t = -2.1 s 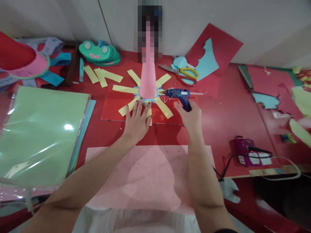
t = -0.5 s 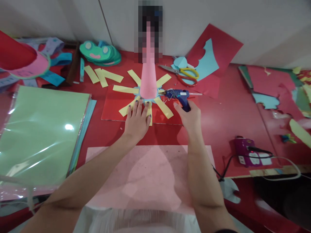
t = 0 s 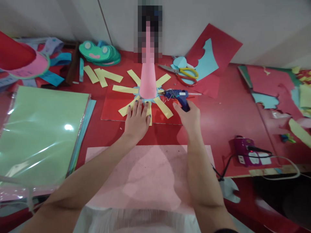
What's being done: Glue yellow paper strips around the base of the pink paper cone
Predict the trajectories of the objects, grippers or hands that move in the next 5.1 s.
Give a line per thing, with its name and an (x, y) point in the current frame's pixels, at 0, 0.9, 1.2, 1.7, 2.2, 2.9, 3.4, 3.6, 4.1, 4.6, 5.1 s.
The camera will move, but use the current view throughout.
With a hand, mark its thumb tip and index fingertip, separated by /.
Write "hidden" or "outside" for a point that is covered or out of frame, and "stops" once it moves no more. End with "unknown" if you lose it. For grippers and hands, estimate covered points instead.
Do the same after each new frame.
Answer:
blue hot glue gun: (178, 96) (178, 96) (179, 96) (179, 96) (180, 95) (185, 94) (185, 94) (184, 94) stops

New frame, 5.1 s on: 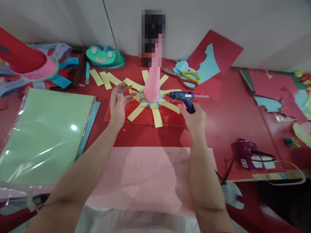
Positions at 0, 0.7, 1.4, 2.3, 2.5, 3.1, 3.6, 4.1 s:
blue hot glue gun: (184, 97) (183, 97) (183, 99) (180, 100) (179, 100) (175, 102) stops
left hand: (121, 91)/(127, 84) (128, 99)/(132, 95) (146, 110)/(145, 99) (152, 115)/(152, 107) (152, 114)/(153, 109) (152, 112)/(151, 106) (152, 113)/(150, 111) (152, 113)/(152, 109)
right hand: (180, 105)/(184, 108) (179, 105)/(183, 108) (179, 106)/(184, 106) (176, 107)/(180, 109) (176, 107)/(180, 109) (173, 110)/(177, 108) stops

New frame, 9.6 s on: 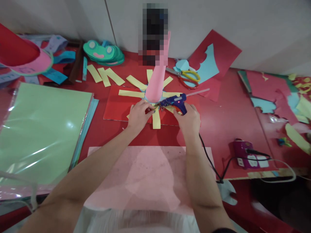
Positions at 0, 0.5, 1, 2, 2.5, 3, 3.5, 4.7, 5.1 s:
left hand: (152, 111)/(154, 111) (152, 111)/(153, 110) (152, 111)/(153, 110) (152, 110)/(153, 110) (150, 109)/(149, 109) (159, 118)/(159, 108) (159, 119)/(159, 108) (155, 116)/(155, 105) (155, 113)/(155, 104)
right hand: (175, 110)/(180, 104) (177, 109)/(181, 101) (178, 109)/(181, 101) (172, 110)/(179, 111) (174, 110)/(179, 110) (177, 109)/(181, 110) stops

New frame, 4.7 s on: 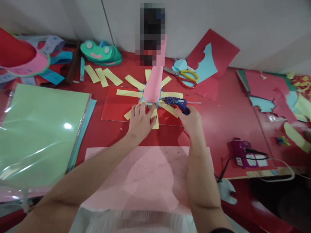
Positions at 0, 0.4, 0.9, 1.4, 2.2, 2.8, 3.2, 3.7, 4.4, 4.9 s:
blue hot glue gun: (177, 103) (179, 101) (187, 95) (185, 96) (185, 95) (188, 93) (188, 93) (186, 94) (180, 97) (179, 97)
pink paper cone with yellow strips: (153, 88) (153, 87) (156, 88) (156, 87) (160, 89) (161, 90) (161, 90) (161, 90) (161, 88) (154, 85)
left hand: (154, 116)/(153, 105) (153, 113)/(153, 104) (150, 111)/(152, 105) (154, 117)/(154, 105) (145, 109)/(150, 102) (145, 106)/(149, 99) (145, 107)/(148, 102) (149, 110)/(152, 107) (152, 114)/(156, 106) (153, 114)/(153, 103)
right hand: (176, 108)/(179, 110) (177, 107)/(181, 109) (184, 102)/(187, 105) (182, 103)/(185, 105) (182, 103)/(185, 105) (185, 101)/(188, 104) (185, 101)/(188, 103) (183, 102)/(186, 104) (177, 104)/(181, 105) (178, 104)/(181, 106)

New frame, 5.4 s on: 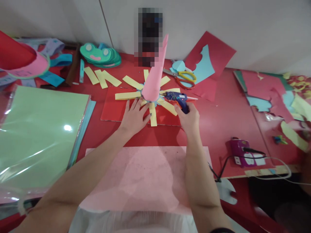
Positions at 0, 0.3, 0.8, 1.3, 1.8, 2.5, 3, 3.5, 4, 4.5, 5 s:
blue hot glue gun: (177, 98) (175, 102) (174, 103) (176, 100) (176, 100) (174, 101) (174, 101) (174, 101) (172, 100) (172, 98) (171, 97)
left hand: (149, 114)/(151, 104) (149, 111)/(150, 104) (154, 117)/(151, 104) (153, 117)/(152, 105) (150, 112)/(150, 102) (149, 112)/(148, 103) (150, 112)/(149, 104) (149, 112)/(152, 110) (150, 113)/(152, 112) stops
right hand: (176, 105)/(179, 107) (173, 108)/(179, 108) (172, 110)/(178, 108) (174, 107)/(179, 106) (174, 107)/(179, 107) (172, 109)/(177, 108) (171, 108)/(177, 107) (170, 108)/(177, 107) (170, 108)/(177, 105) (172, 108)/(177, 103) (173, 108)/(177, 102)

